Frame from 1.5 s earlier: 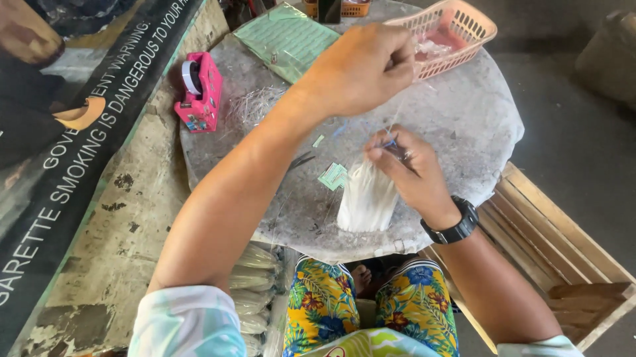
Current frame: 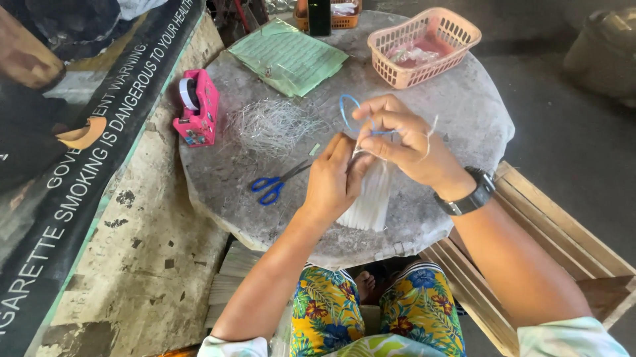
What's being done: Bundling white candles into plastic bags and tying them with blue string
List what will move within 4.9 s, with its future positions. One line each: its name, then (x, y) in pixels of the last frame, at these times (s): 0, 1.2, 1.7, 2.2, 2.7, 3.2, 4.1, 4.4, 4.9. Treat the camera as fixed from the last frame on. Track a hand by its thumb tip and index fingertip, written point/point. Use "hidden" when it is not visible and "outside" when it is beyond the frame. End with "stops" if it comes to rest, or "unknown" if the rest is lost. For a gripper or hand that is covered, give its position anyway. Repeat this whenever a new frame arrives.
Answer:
plastic bag of white candles: (369, 193) (373, 196) (376, 198) (377, 193) (375, 191) (388, 235) (371, 182) (373, 171) (374, 172)
small green paper label: hidden hidden hidden hidden hidden hidden (324, 175) (334, 144) (381, 126)
left hand: (376, 156)/(358, 156) (393, 154)/(385, 150) (382, 164)/(383, 145) (393, 148)/(389, 141) (401, 141)/(388, 136) (393, 170)/(384, 160) (324, 171)/(321, 172) (334, 144)/(331, 144) (385, 113)/(376, 106)
right hand: (361, 144)/(363, 141) (377, 197)/(374, 169) (369, 178)/(364, 168) (369, 177)/(364, 163) (380, 162)/(384, 160) (444, 256)/(422, 259) (375, 141)/(365, 151) (383, 110)/(360, 127) (430, 105)/(371, 100)

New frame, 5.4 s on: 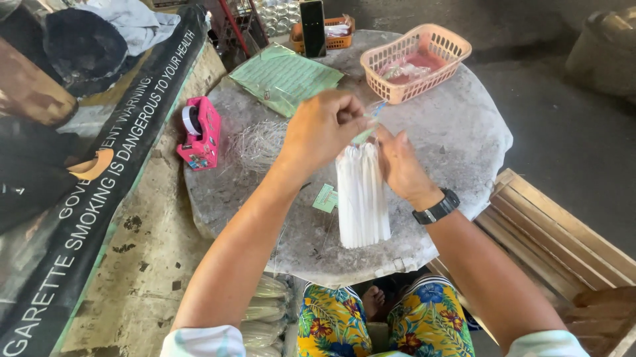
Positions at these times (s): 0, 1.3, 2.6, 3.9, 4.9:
plastic bag of white candles: (363, 193) (360, 203) (364, 213) (363, 208) (365, 202)
small green paper label: (364, 136) (364, 240) hidden (367, 237) hidden
left hand: (367, 124)/(360, 121) (355, 171)/(343, 161) (375, 177)/(376, 172) (380, 161)/(372, 156) (279, 135)/(273, 140)
right hand: (408, 131)/(355, 126) (356, 153)/(352, 163) (374, 201)/(365, 167) (357, 181)/(358, 169) (377, 171)/(384, 187)

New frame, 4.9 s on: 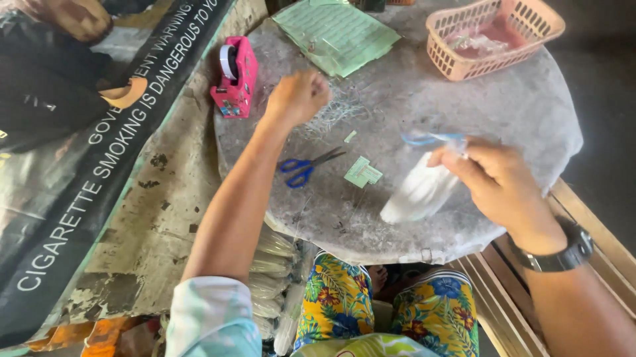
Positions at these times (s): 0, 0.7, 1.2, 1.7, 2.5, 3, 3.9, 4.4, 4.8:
plastic bag of white candles: (422, 186) (424, 195) (434, 203) (440, 198) (283, 238) (459, 167) (441, 211) (426, 173) (443, 175)
left hand: (328, 93)/(320, 98) (286, 70)/(287, 75) (411, 119)/(410, 118) (432, 147)/(426, 147) (449, 196)/(485, 176) (437, 203)/(437, 214) (462, 203)/(460, 201) (439, 198)/(430, 203) (440, 199)/(429, 199)
right hand: (446, 155)/(448, 174) (451, 177)/(434, 183) (450, 178)/(439, 177) (462, 159)/(445, 159) (457, 164)/(421, 177) (480, 159)/(470, 172) (437, 166)/(424, 187) (424, 144)/(432, 161) (473, 173)/(444, 153)

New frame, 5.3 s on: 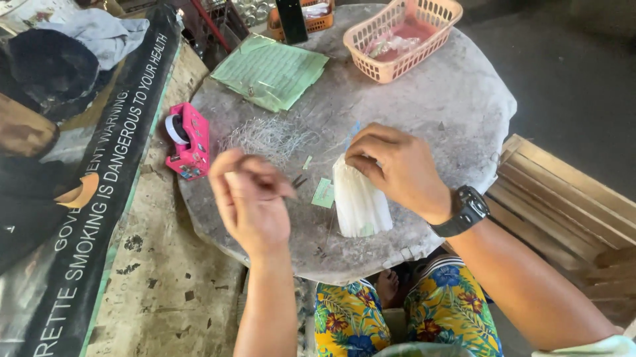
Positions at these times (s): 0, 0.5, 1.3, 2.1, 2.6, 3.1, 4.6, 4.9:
plastic bag of white candles: (361, 196) (358, 199) (353, 199) (350, 203) (349, 199) (347, 216) (355, 212) (352, 212)
small green paper label: (366, 229) (363, 230) (359, 230) (355, 231) (354, 232) hidden (353, 240) (353, 241)
short white tying string: (235, 184) (321, 141) (337, 145) (346, 159) (347, 163) (365, 204) (351, 153) (354, 155)
left hand: (240, 178)/(251, 168) (341, 162)/(339, 160) (339, 150)/(330, 142) (338, 147)/(349, 154) (342, 155)/(327, 151) (360, 175)/(358, 179) (356, 189)/(366, 181) (354, 159)/(356, 161)
right hand: (347, 154)/(351, 159) (346, 148)/(346, 155) (350, 155)/(348, 159) (349, 158)/(354, 157) (370, 188)/(374, 208) (382, 204)/(361, 195) (361, 151)/(360, 159) (361, 157)/(361, 162)

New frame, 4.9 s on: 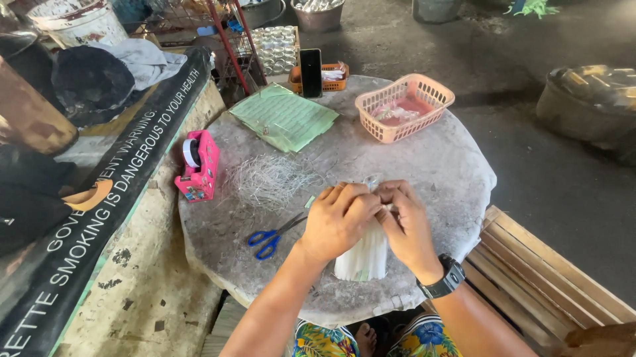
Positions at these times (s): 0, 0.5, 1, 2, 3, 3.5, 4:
plastic bag of white candles: (363, 248) (365, 248) (367, 247) (364, 247) (219, 295) outside outside
left hand: (373, 201)/(373, 203) (372, 202)/(367, 204) (367, 202)/(368, 209) (372, 205)/(371, 212) (235, 313)/(208, 273) outside outside
right hand: (375, 200)/(374, 205) (379, 202)/(375, 208) (380, 203)/(381, 206) (372, 218)/(382, 216) (429, 354)/(435, 347) outside outside

